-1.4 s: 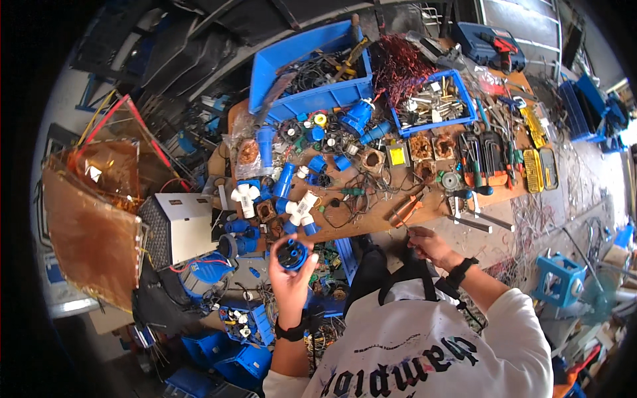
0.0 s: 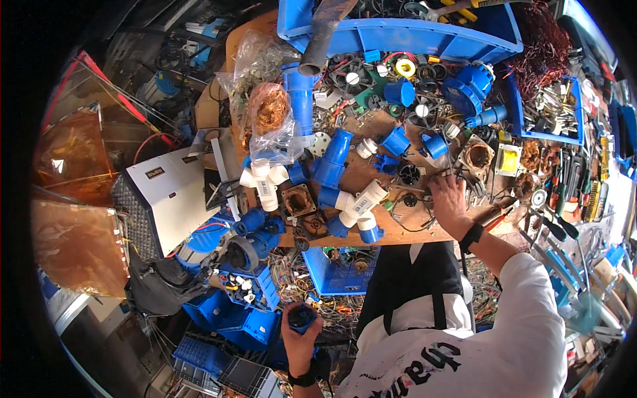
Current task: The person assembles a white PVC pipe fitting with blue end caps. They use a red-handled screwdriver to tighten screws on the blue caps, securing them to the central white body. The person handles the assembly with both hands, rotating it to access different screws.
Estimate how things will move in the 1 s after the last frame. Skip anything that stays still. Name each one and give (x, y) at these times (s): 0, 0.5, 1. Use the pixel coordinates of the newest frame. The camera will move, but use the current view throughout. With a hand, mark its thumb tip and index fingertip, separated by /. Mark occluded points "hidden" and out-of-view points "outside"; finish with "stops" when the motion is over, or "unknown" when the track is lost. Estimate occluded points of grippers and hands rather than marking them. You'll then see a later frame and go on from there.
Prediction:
round blue plastic housing: (301, 317) (330, 326) outside
green-handled screwdriver: hidden (456, 232) (572, 366)
left hand: (320, 320)/(304, 307) (361, 330)/(339, 310) (544, 392)/(559, 375)
right hand: (436, 196)/(431, 182) (471, 265)/(460, 244) (563, 380)/(579, 365)

